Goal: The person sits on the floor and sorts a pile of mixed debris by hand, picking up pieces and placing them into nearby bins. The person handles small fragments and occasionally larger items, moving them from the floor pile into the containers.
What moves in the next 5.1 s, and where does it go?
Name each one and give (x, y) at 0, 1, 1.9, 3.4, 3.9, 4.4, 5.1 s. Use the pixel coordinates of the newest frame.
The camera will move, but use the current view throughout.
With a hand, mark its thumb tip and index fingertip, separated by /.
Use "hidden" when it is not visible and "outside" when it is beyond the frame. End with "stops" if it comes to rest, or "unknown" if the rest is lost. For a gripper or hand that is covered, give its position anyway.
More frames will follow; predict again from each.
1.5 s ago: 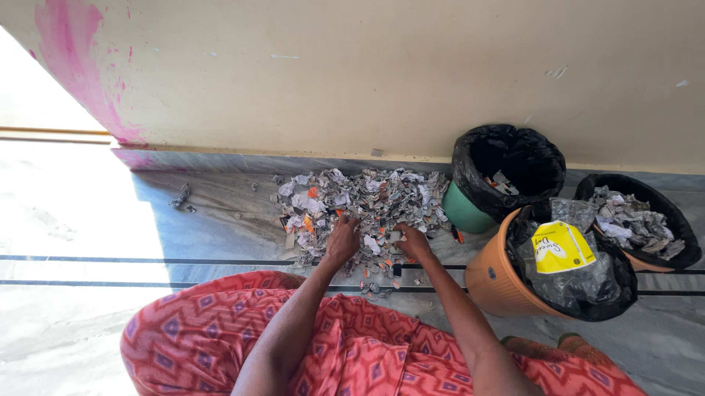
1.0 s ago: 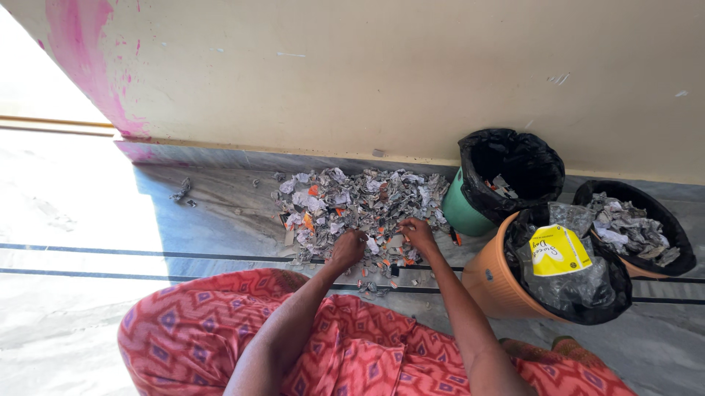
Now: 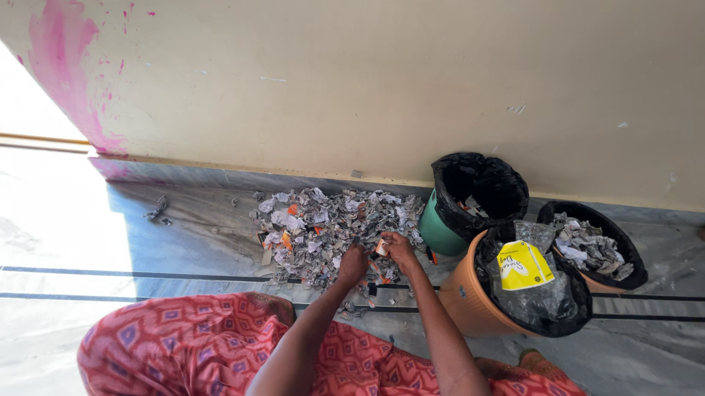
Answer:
white and orange cardboard scrap: (382, 247) (402, 195) hidden hidden hidden hidden hidden
left hand: (367, 254)/(366, 250) (388, 208)/(390, 197) (318, 245)/(320, 242) (323, 241)/(319, 238) (320, 244)/(325, 233) (322, 243)/(326, 234) (338, 241)/(335, 232)
right hand: (380, 243)/(379, 232) (406, 195)/(407, 193) (376, 257)/(366, 249) (360, 239)/(360, 230) (365, 272)/(366, 268) (359, 268)/(363, 262) (360, 238)/(358, 239)

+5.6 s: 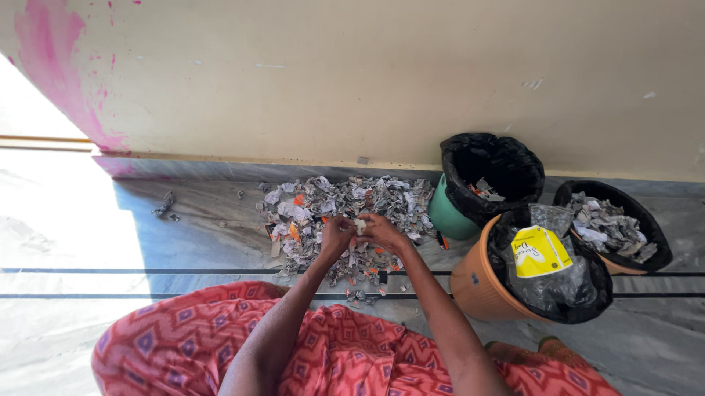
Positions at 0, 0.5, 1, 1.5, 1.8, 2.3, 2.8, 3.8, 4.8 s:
pale cardboard scrap: (360, 227) (387, 210) (416, 193) hidden hidden hidden hidden hidden hidden
orange and yellow printed scrap: (379, 251) (379, 251) (379, 251) (379, 251) (376, 239) (372, 219) (361, 216) (375, 234) (390, 271)
left hand: (353, 228)/(350, 225) (419, 169)/(420, 168) (412, 196)/(412, 188) (339, 250)/(345, 246) (349, 265)/(355, 255) (350, 238)/(348, 238) (342, 220)/(343, 220) (358, 222)/(360, 216) (339, 217)/(341, 210)
right hand: (364, 230)/(359, 219) (429, 170)/(426, 162) (423, 192)/(421, 182) (378, 244)/(366, 236) (378, 244)/(368, 234) (374, 219)/(372, 219) (364, 218)/(361, 213) (375, 238)/(373, 234) (389, 279)/(385, 265)

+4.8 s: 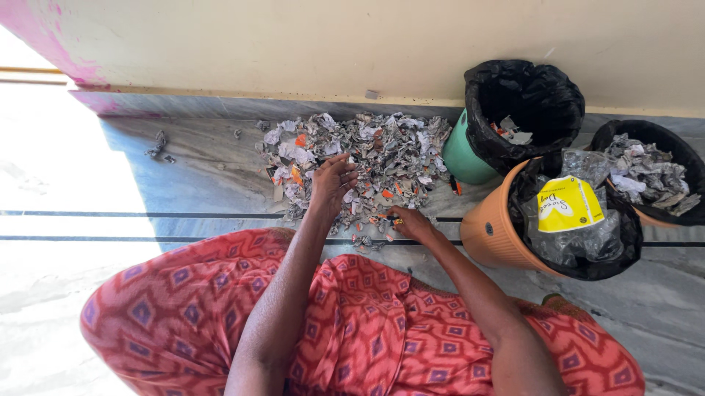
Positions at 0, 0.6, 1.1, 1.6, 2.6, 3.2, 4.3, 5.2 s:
orange and yellow printed scrap: (397, 222) (405, 195) (400, 188) (394, 181) (380, 158) (379, 159) hidden hidden
small bright orange scrap: (387, 194) (387, 194) (385, 200) (386, 167) (373, 167) (376, 170) hidden hidden
black and orange strip: (456, 185) (456, 185) (456, 185) (456, 185) (456, 185) (456, 185) hidden (440, 185)
left hand: (345, 164)/(346, 156) (357, 167)/(360, 162) (365, 173)/(369, 170) (368, 174)/(370, 171) (365, 161)/(365, 154) (372, 163)/(374, 155) (353, 163)/(355, 156) (358, 169)/(359, 165)
right hand: (394, 228)/(390, 215) (398, 200)/(398, 189) (389, 202)/(386, 194) (388, 170)/(390, 166) (384, 162)/(380, 153) (378, 163)/(376, 157) (434, 181)/(441, 173) (435, 183)/(439, 181)

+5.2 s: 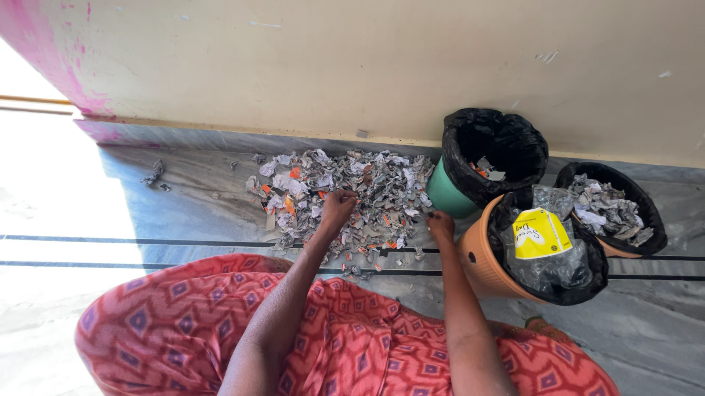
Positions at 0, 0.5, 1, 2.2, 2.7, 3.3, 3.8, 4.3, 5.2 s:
black and orange strip: (431, 216) (380, 204) hidden (365, 198) (354, 194) (381, 173) hidden hidden hidden
pointed white and orange scrap: hidden hidden hidden (346, 194) (343, 195) (375, 183) hidden hidden hidden
left hand: (353, 199)/(354, 195) (353, 208)/(353, 206) (354, 210)/(353, 207) (344, 201)/(343, 192) (349, 202)/(347, 191) (376, 192)/(375, 174) (349, 195)/(350, 189) (335, 219)/(340, 212) (328, 202)/(331, 195)
right hand: (426, 214)/(429, 212) (378, 209)/(376, 203) (369, 240)/(370, 227) (363, 203)/(365, 188) (360, 195)/(359, 193) (386, 173)/(384, 167) (485, 150)/(496, 136) (361, 223)/(358, 218) (374, 207)/(371, 201)

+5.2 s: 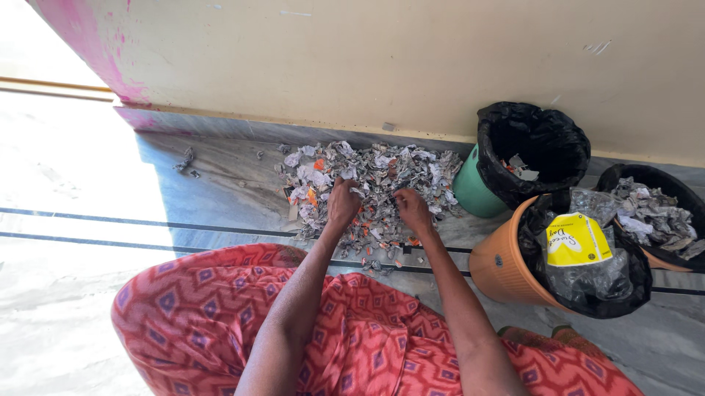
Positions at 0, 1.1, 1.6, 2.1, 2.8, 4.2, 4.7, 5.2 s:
small orange and tan scraps: hidden (385, 190) (430, 207) (419, 232) (396, 211) (393, 181) hidden hidden
left hand: (352, 194)/(355, 187) (370, 191)/(367, 183) (371, 197)/(376, 194) (372, 238)/(382, 227) (392, 215)/(390, 208) (388, 194)/(385, 173) (372, 190)/(373, 184) (369, 190)/(372, 184)
right hand: (398, 201)/(395, 194) (392, 188)/(389, 184) (430, 197)/(425, 197) (414, 241)/(416, 230) (402, 215)/(402, 214) (395, 179)/(396, 173) (501, 147)/(510, 138) (414, 198)/(408, 190)

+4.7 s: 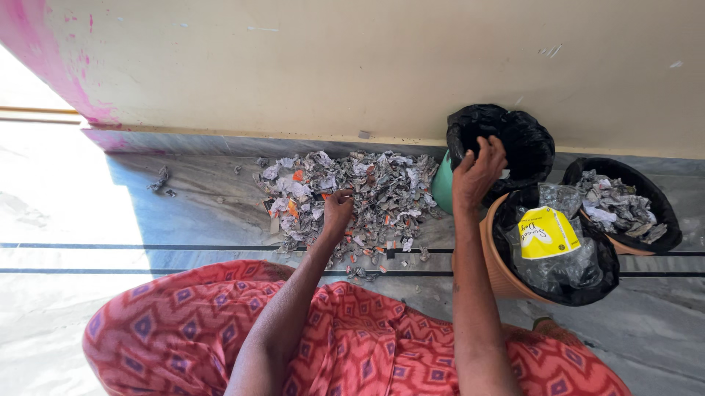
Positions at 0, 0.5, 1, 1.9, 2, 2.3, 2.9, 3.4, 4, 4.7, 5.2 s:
crumpled clear plastic piece: hidden hidden hidden hidden hidden hidden (382, 199) (385, 200) (372, 191) (391, 169) (411, 168)
right hand: (472, 149)/(479, 140) (394, 203)/(388, 196) (388, 214)/(393, 194) (366, 199)/(358, 190) (364, 198)/(356, 187) (377, 207)/(371, 198) (391, 202)/(387, 191) (378, 206)/(391, 184) (375, 199)/(385, 186) (388, 172)/(396, 163) (410, 161)/(413, 142)

